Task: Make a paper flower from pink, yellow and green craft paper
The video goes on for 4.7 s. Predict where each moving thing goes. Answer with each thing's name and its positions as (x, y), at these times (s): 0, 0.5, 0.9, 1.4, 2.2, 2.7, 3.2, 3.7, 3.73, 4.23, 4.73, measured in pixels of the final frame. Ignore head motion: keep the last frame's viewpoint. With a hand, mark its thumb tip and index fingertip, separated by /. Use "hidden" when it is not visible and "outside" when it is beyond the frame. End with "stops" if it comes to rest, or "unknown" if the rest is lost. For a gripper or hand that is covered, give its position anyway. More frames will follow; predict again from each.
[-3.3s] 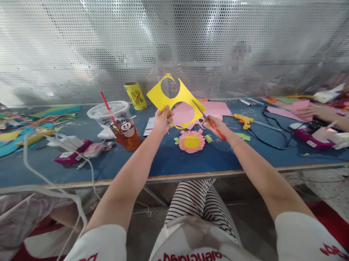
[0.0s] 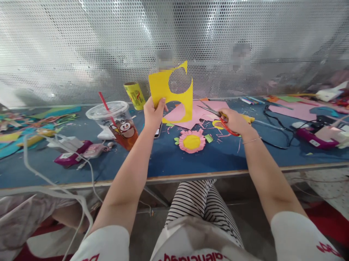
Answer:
yellow paper sheet with round cutouts: (170, 94) (184, 101) (186, 103) (186, 103) (187, 120) stops
red and yellow scissors: (220, 116) (215, 123) (214, 123) (214, 122) (209, 118) (200, 122) (207, 118) (226, 109) (226, 109) (209, 116) (212, 115)
small yellow paper strip: hidden hidden hidden hidden hidden hidden (203, 125) (210, 116) (208, 116) (197, 120) (199, 120)
left hand: (165, 98)/(164, 104) (173, 104)/(168, 109) (176, 106)/(171, 112) (174, 105)/(171, 112) (181, 126)/(186, 121) (182, 128)/(185, 128) (188, 136)/(188, 130) (194, 129)/(194, 127) (195, 128)/(196, 127) (196, 123)/(195, 125) (200, 126)/(197, 127)
right hand: (215, 124)/(217, 116) (212, 131)/(211, 124) (212, 131)/(214, 128) (213, 129)/(213, 124) (209, 124)/(210, 117) (203, 127)/(201, 119) (206, 123)/(207, 116) (215, 113)/(220, 104) (214, 112)/(220, 103) (197, 125)/(203, 116) (200, 121)/(205, 113)

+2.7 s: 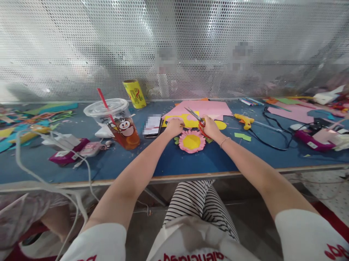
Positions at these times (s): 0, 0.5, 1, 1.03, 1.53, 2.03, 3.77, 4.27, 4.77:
red and yellow scissors: (200, 122) (207, 118) (226, 109) (226, 109) (210, 116) (213, 115) (219, 128) stops
yellow hot glue gun: (245, 120) (245, 120) (245, 120) (245, 120) (245, 120) (245, 120) (237, 104) (226, 105) (217, 109)
small yellow paper strip: hidden (203, 125) (210, 116) (208, 116) (197, 120) stops
left hand: (181, 127)/(184, 127) (187, 135)/(188, 130) (194, 128)/(194, 127) (195, 127)/(196, 127) (197, 123)/(195, 125) (200, 126)/(197, 127) (196, 125)/(193, 126) stops
right hand: (202, 127)/(201, 119) (206, 123)/(207, 116) (215, 113)/(221, 104) (214, 112)/(220, 104) (197, 125)/(204, 116) (200, 120)/(206, 113) (231, 113)/(238, 111) (223, 115)/(227, 109) (217, 118)/(219, 110)

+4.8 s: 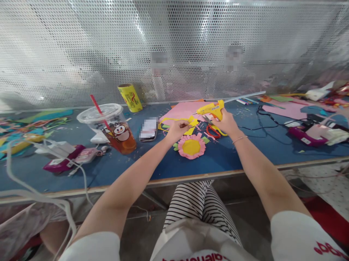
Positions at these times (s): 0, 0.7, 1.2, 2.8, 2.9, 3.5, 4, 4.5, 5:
yellow hot glue gun: (212, 109) (211, 110) (211, 109) hidden (226, 106) (214, 106) (212, 107) (213, 107) (216, 105)
small yellow paper strip: (194, 122) (194, 123) (192, 120) (187, 116) stops
left hand: (192, 126)/(190, 128) (193, 127)/(190, 128) (192, 125)/(190, 126) (187, 120)/(186, 116) stops

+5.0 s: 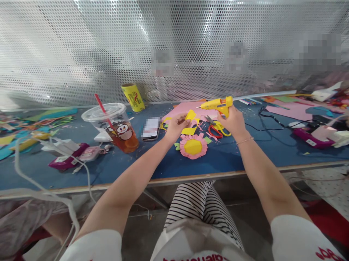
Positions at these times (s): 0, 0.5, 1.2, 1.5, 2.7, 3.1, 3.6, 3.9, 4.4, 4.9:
yellow hot glue gun: (219, 105) (222, 102) (217, 101) (217, 100) (210, 104) (212, 103) (213, 102) stops
small yellow paper strip: (190, 115) (189, 116) (189, 116) (195, 120) (198, 122) (198, 122) (199, 122) (199, 122) (199, 121) (188, 114)
left hand: (191, 121)/(190, 115) (190, 120)/(190, 116) (189, 121)/(190, 117) (195, 124)/(196, 121) (199, 127)/(199, 124) (199, 127)/(193, 123) (198, 127)/(195, 126) (199, 128)/(196, 127) (198, 126)/(194, 126) (188, 118)/(184, 121)
right hand: (218, 114)/(223, 106) (221, 113)/(225, 106) (211, 115)/(215, 109) (203, 119)/(212, 108) (201, 123)/(207, 110) (202, 122)/(208, 112) (203, 122)/(209, 111) (202, 121)/(208, 110) (203, 121)/(210, 113) (208, 115)/(213, 109)

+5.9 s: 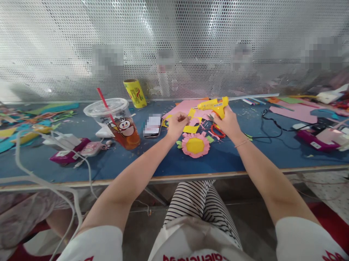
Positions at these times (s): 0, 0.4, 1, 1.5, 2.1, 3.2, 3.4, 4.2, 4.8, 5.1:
yellow hot glue gun: (214, 106) (214, 106) (218, 103) (235, 116) (242, 120) stops
pink and yellow paper flower: (195, 146) (195, 146) (195, 146) (195, 146) (195, 146) (199, 147) (199, 145) (193, 122) (195, 129) (196, 129)
small yellow paper strip: (191, 112) (191, 112) (190, 110) (193, 114) (198, 115) (199, 120) (200, 118) (213, 111) (208, 116) (203, 121)
left hand: (192, 117)/(188, 120) (191, 116)/(187, 119) (190, 115)/(186, 117) (192, 118)/(191, 119) (198, 121)/(197, 122) (191, 140)/(191, 129) (192, 137)/(191, 125) (188, 123)/(193, 122) (187, 130)/(192, 130) (189, 132)/(192, 133)
right hand: (214, 116)/(217, 109) (214, 115)/(216, 109) (215, 114)/(220, 109) (227, 117)/(231, 115) (198, 123)/(200, 121) (202, 124)/(201, 125) (203, 122)/(202, 122) (215, 115)/(215, 107) (211, 120)/(208, 116) (207, 123)/(203, 121)

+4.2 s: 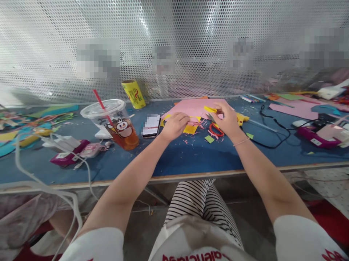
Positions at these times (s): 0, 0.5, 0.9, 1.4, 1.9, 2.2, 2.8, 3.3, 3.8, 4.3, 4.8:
pink and yellow paper flower: (191, 122) (193, 128) (194, 129) (193, 129) (192, 124) (194, 119) (201, 128) stops
small yellow paper strip: (210, 110) (206, 115) (201, 120) (195, 124) (192, 120) (196, 115) (200, 113) (202, 109) (201, 108) stops
left hand: (186, 123)/(191, 121) (186, 130)/(191, 129) (188, 131)/(190, 133) (189, 131)/(195, 129) (185, 127)/(191, 125) (186, 120)/(190, 117) (193, 122)/(191, 123) stops
right hand: (213, 114)/(213, 106) (210, 119)/(206, 115) (205, 123)/(202, 121) (201, 126)/(196, 126) (200, 123)/(192, 121) (201, 116)/(197, 107) (205, 111)/(201, 113) (218, 104)/(205, 107) (218, 106)/(204, 110) (214, 109)/(205, 109) (209, 117)/(202, 109)

